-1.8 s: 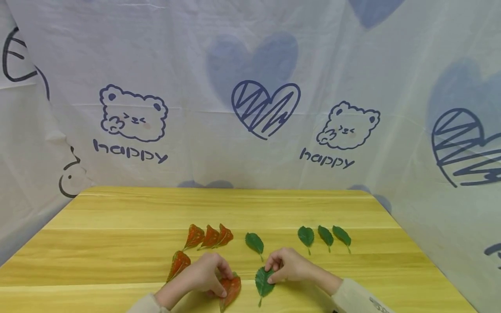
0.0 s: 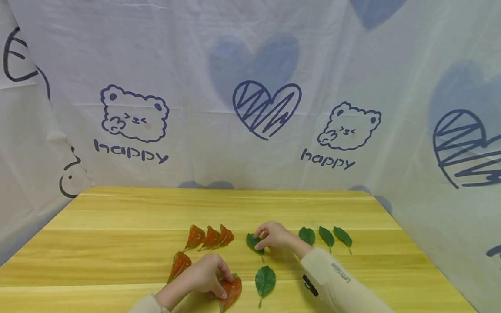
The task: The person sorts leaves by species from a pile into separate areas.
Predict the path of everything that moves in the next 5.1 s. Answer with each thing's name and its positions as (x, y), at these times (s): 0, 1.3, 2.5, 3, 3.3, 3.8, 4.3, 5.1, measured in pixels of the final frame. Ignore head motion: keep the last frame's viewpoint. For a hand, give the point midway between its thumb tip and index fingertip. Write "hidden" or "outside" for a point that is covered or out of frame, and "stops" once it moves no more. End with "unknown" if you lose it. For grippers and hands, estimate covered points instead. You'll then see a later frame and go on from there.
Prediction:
narrow green leaf: (255, 243) (266, 244) (309, 263) (317, 272) stops
right hand: (253, 239) (265, 241) (306, 259) (316, 269) (315, 270) (315, 272) (319, 269) (290, 257)

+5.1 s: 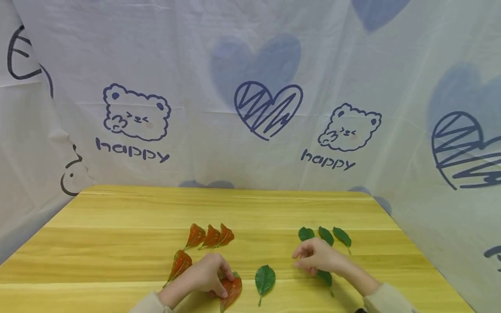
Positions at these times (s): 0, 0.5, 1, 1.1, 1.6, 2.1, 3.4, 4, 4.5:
red leaf: (233, 290) (233, 290) (233, 290) (233, 290) (232, 289) (226, 279) (207, 268) stops
left hand: (229, 284) (229, 283) (229, 283) (229, 283) (229, 282) (226, 269) (208, 261) (209, 263) (208, 265)
right hand: (290, 256) (273, 261) (265, 267) (264, 268) (264, 271) stops

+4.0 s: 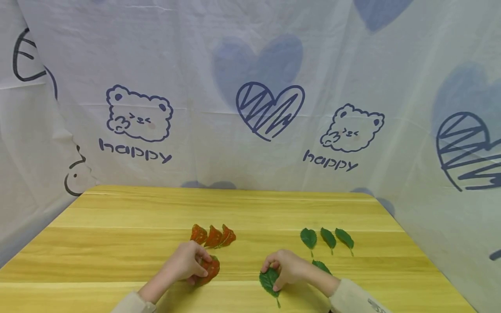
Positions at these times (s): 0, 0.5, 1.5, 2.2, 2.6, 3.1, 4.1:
broad green leaf: (270, 281) (271, 280) (285, 268) (310, 266) (326, 267) (343, 268) (340, 273)
right hand: (267, 277) (267, 274) (282, 260) (305, 259) (321, 259) (337, 261) (336, 267)

